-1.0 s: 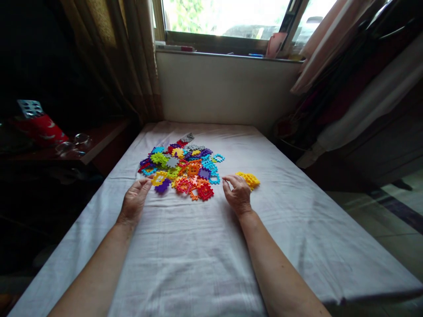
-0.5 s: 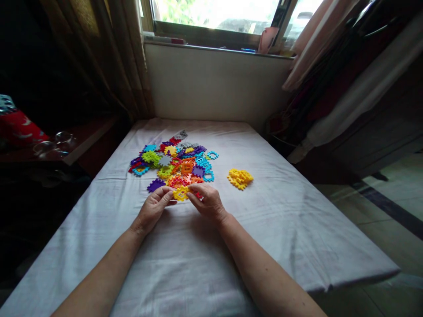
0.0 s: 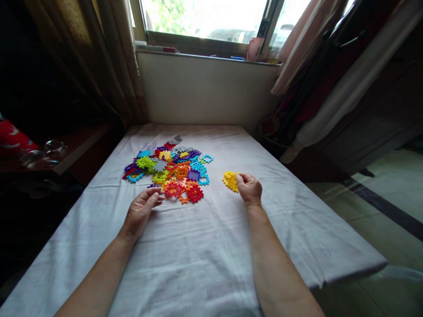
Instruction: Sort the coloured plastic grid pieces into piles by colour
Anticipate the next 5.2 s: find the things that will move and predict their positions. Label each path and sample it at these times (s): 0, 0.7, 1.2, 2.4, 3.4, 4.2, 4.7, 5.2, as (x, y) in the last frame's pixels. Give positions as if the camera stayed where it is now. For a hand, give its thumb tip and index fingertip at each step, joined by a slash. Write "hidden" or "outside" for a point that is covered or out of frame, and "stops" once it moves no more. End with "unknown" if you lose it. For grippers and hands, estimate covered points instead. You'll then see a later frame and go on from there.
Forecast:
solid yellow grid piece: (165, 156) (165, 156) (165, 156) (208, 182) (244, 184) (243, 184) (244, 185) hidden
yellow open-frame grid piece: hidden hidden hidden (166, 157) (166, 157) hidden hidden (218, 179)
left hand: (159, 193)/(160, 191) (168, 166)/(167, 160) (148, 169)/(151, 168) (204, 193)/(205, 172) (161, 165)/(158, 156) (164, 167)/(163, 164) (174, 162)/(173, 162) (211, 180)/(210, 180)
right hand: (238, 175)/(235, 176) (239, 176)/(235, 173) (236, 176)/(232, 173) (214, 181)/(211, 177) (252, 180)/(246, 174) (250, 177)/(246, 174) (252, 171)/(249, 168) (225, 177)/(222, 178)

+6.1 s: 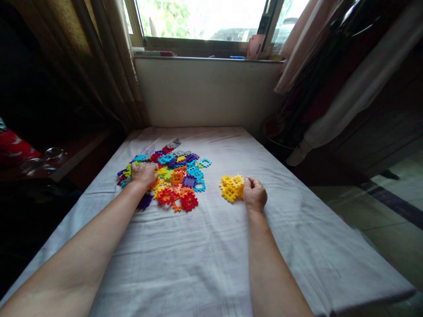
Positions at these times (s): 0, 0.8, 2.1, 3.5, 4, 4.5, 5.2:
red open-frame grid piece: (166, 196) (166, 196) (166, 196) (166, 196) (166, 196) (152, 201) (142, 209)
left hand: (157, 174)/(157, 173) (182, 173)/(180, 172) (179, 161)/(177, 163) (183, 157)/(181, 160) (221, 197)/(221, 193) (148, 200)/(150, 194) (142, 204)/(145, 195)
right hand: (247, 179)/(244, 180) (234, 177)/(230, 176) (245, 181)/(243, 179) (248, 180)/(244, 178) (224, 186)/(224, 178) (221, 189)/(221, 184) (155, 205)/(156, 193)

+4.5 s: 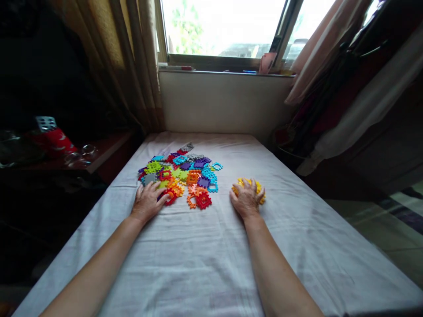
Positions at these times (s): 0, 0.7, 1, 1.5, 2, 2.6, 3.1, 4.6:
solid yellow grid piece: hidden (155, 181) (155, 181) (166, 196) (173, 206) (182, 208) stops
yellow window grid piece: hidden hidden hidden hidden hidden hidden (180, 181) (236, 185)
red window grid piece: (204, 201) (204, 201) (221, 205) (224, 209) stops
red open-frame grid piece: (169, 197) (161, 204) (161, 204) (163, 206) (162, 202) hidden hidden hidden
right hand: (234, 191)/(233, 187) (172, 201)/(173, 190) (193, 201)/(190, 197) (170, 194)/(172, 187) (177, 198)/(178, 191) (187, 189)/(187, 191) (185, 186)/(184, 188) (207, 196)/(207, 196)

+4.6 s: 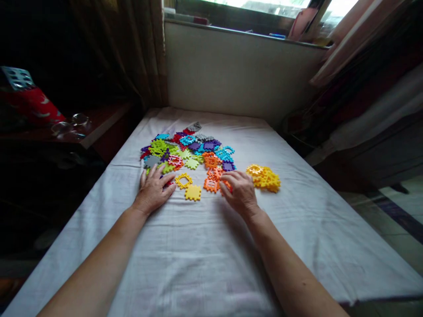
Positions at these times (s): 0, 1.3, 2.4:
yellow open-frame grid piece: (183, 180) (183, 180) (253, 166)
right hand: (221, 181)/(219, 180) (195, 187)/(196, 180) (249, 171)/(254, 162)

